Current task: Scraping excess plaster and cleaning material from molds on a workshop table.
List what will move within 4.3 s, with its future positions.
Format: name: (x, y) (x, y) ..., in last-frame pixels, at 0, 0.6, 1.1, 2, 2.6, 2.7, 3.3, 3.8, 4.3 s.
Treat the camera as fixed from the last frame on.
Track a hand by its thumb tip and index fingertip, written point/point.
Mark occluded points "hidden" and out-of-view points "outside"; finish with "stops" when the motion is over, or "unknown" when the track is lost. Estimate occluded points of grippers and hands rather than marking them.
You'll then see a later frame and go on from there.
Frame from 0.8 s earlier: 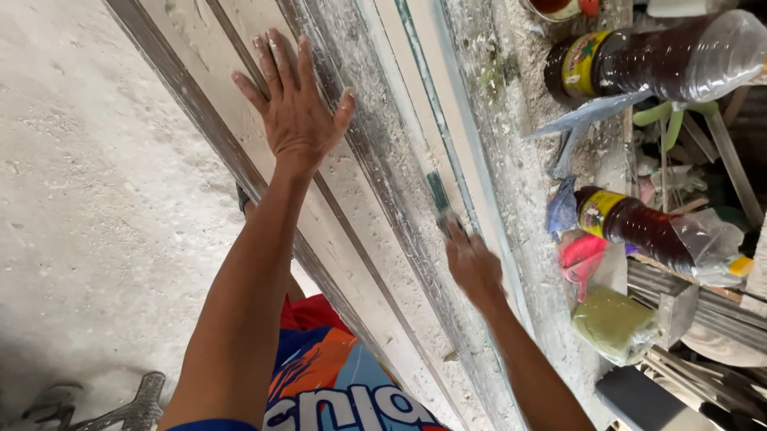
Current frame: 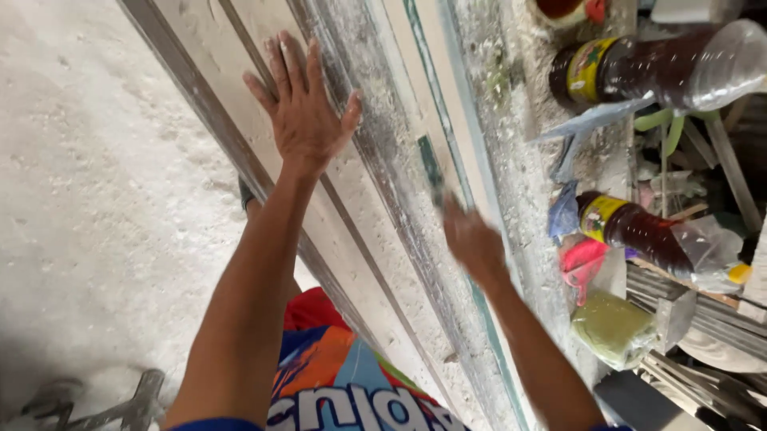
small metal scraper: (443, 200) (442, 198) (438, 176) (428, 142) (417, 85) (406, 51) outside outside outside
left hand: (357, 87)/(311, 39) (353, 85)/(308, 36) (355, 85)/(310, 36) (360, 87)/(312, 36) outside outside outside outside outside
right hand: (447, 210)/(448, 185) (436, 201)/(439, 174) (436, 179)/(438, 154) (426, 147)/(429, 119) (408, 98)/(415, 64) (397, 70)/(405, 37) outside outside outside

